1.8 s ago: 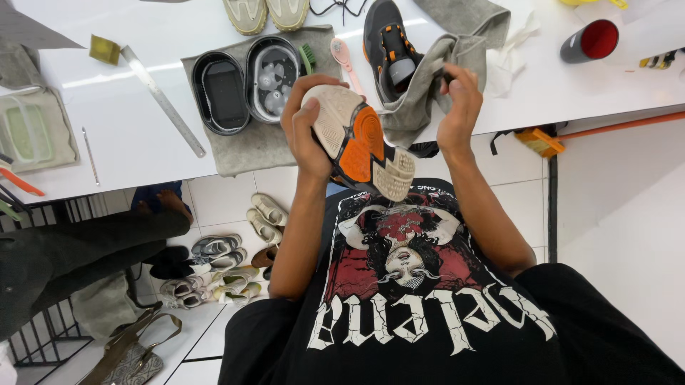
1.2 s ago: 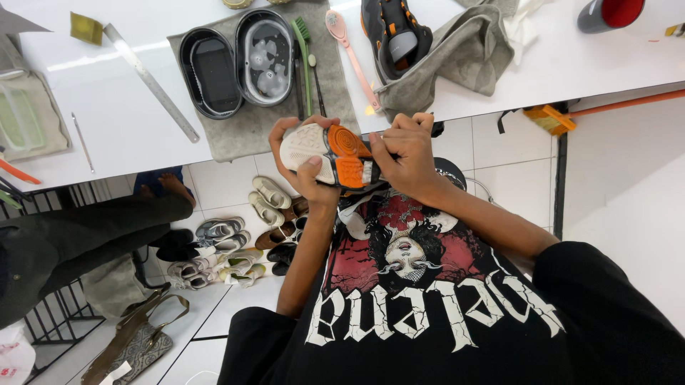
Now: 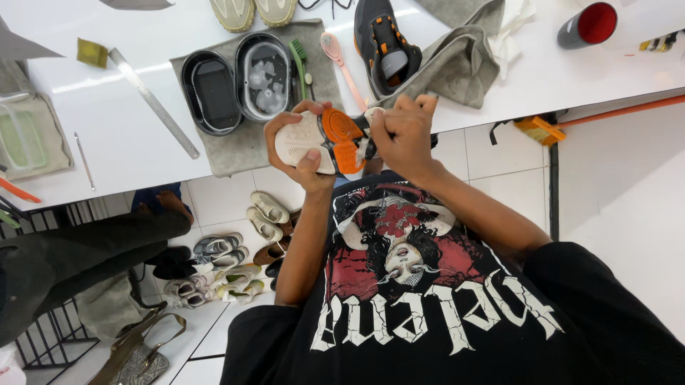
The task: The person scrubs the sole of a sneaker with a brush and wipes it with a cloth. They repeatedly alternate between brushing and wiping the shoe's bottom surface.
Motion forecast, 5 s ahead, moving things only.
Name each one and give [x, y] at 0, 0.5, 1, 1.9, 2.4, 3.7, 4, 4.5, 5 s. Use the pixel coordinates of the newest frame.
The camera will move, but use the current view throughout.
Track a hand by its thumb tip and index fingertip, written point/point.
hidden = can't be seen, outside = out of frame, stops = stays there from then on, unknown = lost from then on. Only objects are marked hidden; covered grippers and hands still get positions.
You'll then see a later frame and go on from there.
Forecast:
sneaker with orange and white sole: [336, 142] [342, 136] [343, 135] [343, 142] [349, 143] [351, 140] [353, 138] [351, 142] [349, 143]
left hand: [317, 155]/[301, 126] [323, 147]/[308, 119] [322, 144]/[308, 112] [332, 155]/[321, 121] [341, 153]/[330, 121] [339, 147]/[338, 112] [344, 143]/[341, 108] [334, 145]/[331, 111] [332, 148]/[329, 110]
right hand: [377, 112]/[389, 153] [382, 107]/[390, 148] [383, 110]/[393, 149] [378, 130]/[394, 156] [383, 124]/[401, 153] [378, 122]/[391, 155] [376, 127]/[392, 156] stops

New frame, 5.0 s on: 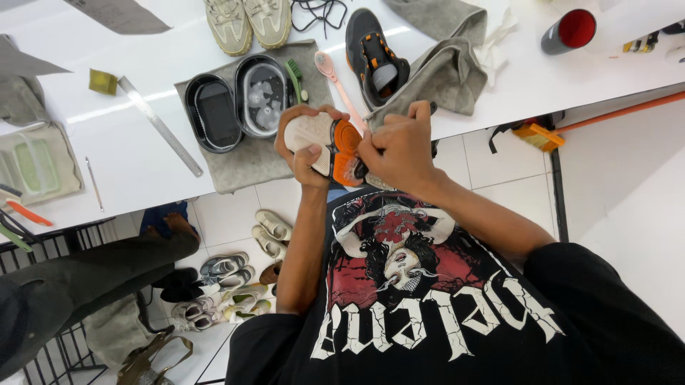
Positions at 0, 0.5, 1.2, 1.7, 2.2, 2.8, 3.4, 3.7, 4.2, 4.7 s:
sneaker with orange and white sole: [338, 150] [334, 150] [353, 155] [367, 165] [372, 157] [359, 156] [364, 156] [360, 166] [353, 158] [353, 157]
black-handled scrub brush: [396, 140] [394, 140] [384, 110] [396, 99] [401, 93] [433, 64] [438, 84] [369, 154] [475, 91] [382, 170]
grey wiping cloth: [445, 78] [445, 78] [445, 78] [445, 78] [445, 78] [435, 84] [389, 100] [368, 104] [402, 129] [377, 139]
left hand: [322, 155]/[318, 120] [312, 155]/[310, 117] [340, 107]/[359, 96] [371, 110]/[366, 117] [376, 103]/[369, 109] [350, 101]/[375, 102] [359, 98]/[373, 104] [354, 112]/[370, 109] [344, 106]/[381, 96] [335, 105]/[366, 95]
right hand: [367, 139]/[384, 165] [367, 138]/[383, 167] [361, 101]/[384, 129] [365, 105]/[388, 126] [371, 98]/[392, 122] [399, 69]/[422, 78] [390, 106]/[408, 70] [348, 161]/[361, 159] [434, 94]/[432, 100] [374, 184]/[364, 173]

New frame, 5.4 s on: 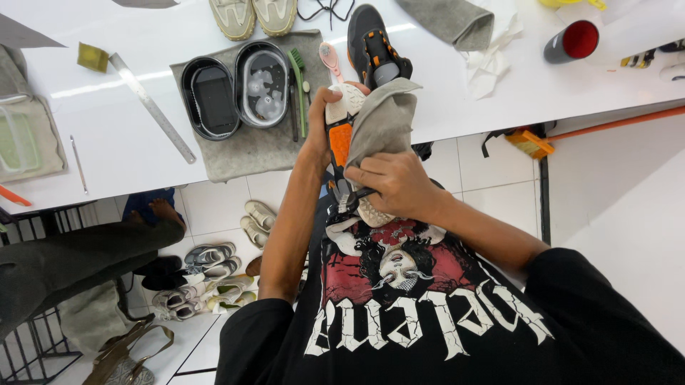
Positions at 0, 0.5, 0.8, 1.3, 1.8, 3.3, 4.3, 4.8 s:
sneaker with orange and white sole: [351, 155] [357, 156] [360, 155] [366, 157] [368, 173] [316, 180] [270, 207] [240, 221]
black-handled scrub brush: [369, 191] [372, 171] [384, 182] [388, 168] [390, 190] [404, 57] [277, 97] [293, 99]
grey wiping cloth: [382, 126] [387, 119] [389, 116] [407, 95] [401, 102] [413, 87] stops
left hand: [340, 103]/[366, 96] [351, 95]/[374, 93] [354, 94]/[377, 97] [365, 101]/[388, 93] [374, 94]/[392, 89] [286, 118]/[317, 101] [257, 161]/[263, 118] [220, 154]/[242, 134]
right hand: [365, 185]/[346, 178] [363, 163]/[355, 148] [365, 174]/[356, 169] [370, 154]/[358, 145] [366, 177]/[350, 177] [401, 67]/[404, 44] [289, 88]/[273, 85] [264, 94]/[292, 107]

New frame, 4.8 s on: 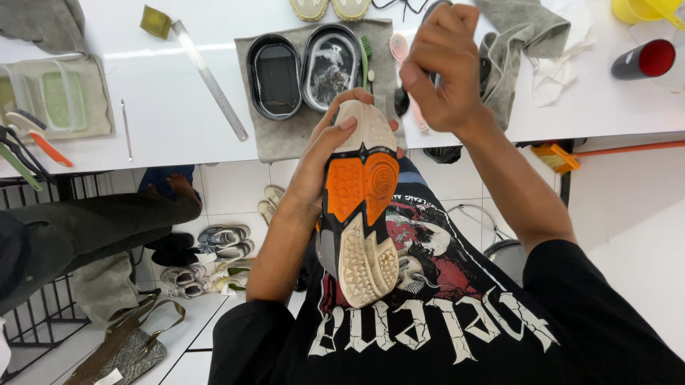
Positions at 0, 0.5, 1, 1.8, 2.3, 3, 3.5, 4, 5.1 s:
sneaker with orange and white sole: [360, 200] [363, 205] [367, 201] [369, 220] [379, 213] [369, 200] [358, 204] [352, 204] [349, 193]
black-handled scrub brush: [423, 81] [433, 95] [439, 101] [434, 175] [476, 132] [470, 111] [443, 158] [429, 169] [443, 145]
left hand: [356, 130]/[369, 112] [368, 128]/[380, 116] [374, 130]/[385, 113] [376, 158]/[387, 128] [387, 152]/[401, 121] [373, 140]/[393, 106] [369, 145]/[390, 107] [359, 144]/[382, 110] [353, 136]/[376, 102]
right hand: [402, 73]/[410, 90] [380, 134]/[413, 156] [391, 128]/[421, 151] [409, 166]/[426, 189] [425, 155]/[441, 179] [422, 133]/[441, 159] [411, 151]/[427, 175] [399, 164]/[417, 187] [409, 143]/[424, 167]

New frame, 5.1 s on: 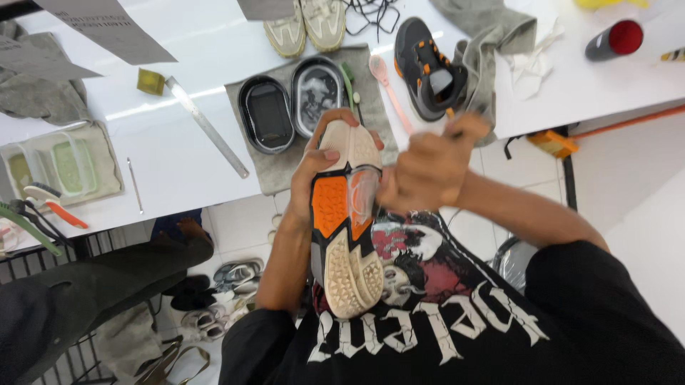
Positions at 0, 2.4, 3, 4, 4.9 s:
sneaker with orange and white sole: [347, 216] [348, 218] [346, 194] [360, 192] [368, 180]
black-handled scrub brush: [428, 158] [420, 155] [427, 153] [434, 135] [433, 122]
left hand: [343, 163]/[360, 129] [339, 161]/[352, 126] [315, 190]/[295, 141] [342, 214]/[310, 173] [381, 218]/[348, 183]
right hand: [396, 161]/[415, 181] [389, 172]/[410, 188] [399, 143]/[412, 169] [410, 137]/[420, 164] [412, 116]/[424, 155]

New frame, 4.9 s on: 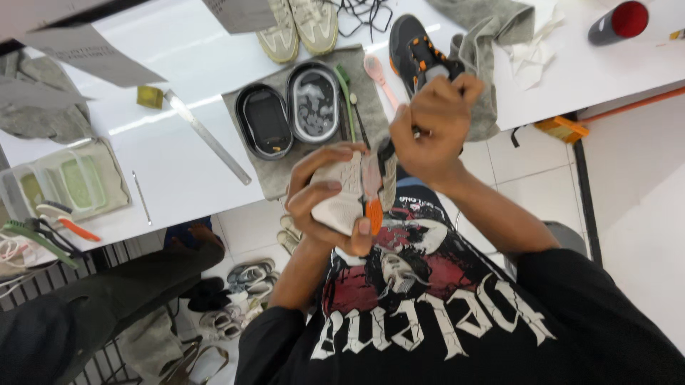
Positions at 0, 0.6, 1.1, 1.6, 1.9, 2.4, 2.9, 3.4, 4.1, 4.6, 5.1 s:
sneaker with orange and white sole: [353, 197] [373, 201] [401, 180] [420, 163] [430, 158] [421, 194] [386, 195] [377, 196] [426, 226] [414, 221] [413, 208]
black-handled scrub brush: [420, 128] [428, 149] [452, 132] [501, 85] [546, 79] [452, 102] [424, 203] [405, 206] [505, 65] [512, 86] [495, 150]
grey wiping cloth: [477, 77] [477, 77] [477, 77] [482, 71] [493, 97] [442, 120] [416, 152] [406, 148] [507, 75] stops
left hand: [369, 234]/[333, 201] [383, 227]/[348, 197] [403, 219]/[368, 183] [384, 150]/[381, 105] [409, 130]/[417, 87] [409, 143]/[416, 115] [366, 142]/[378, 117] [356, 145]/[366, 125] [411, 163]/[461, 126] [398, 171]/[436, 117] [404, 214]/[404, 162]
right hand: [398, 124]/[413, 162] [415, 123]/[427, 167] [438, 120]/[450, 164] [484, 84]/[493, 91] [508, 105]/[525, 101] [434, 116]/[447, 116] [414, 213]/[407, 202] [404, 207]/[390, 181] [494, 82]/[499, 71] [514, 94]/[488, 98] [466, 152]/[479, 178]

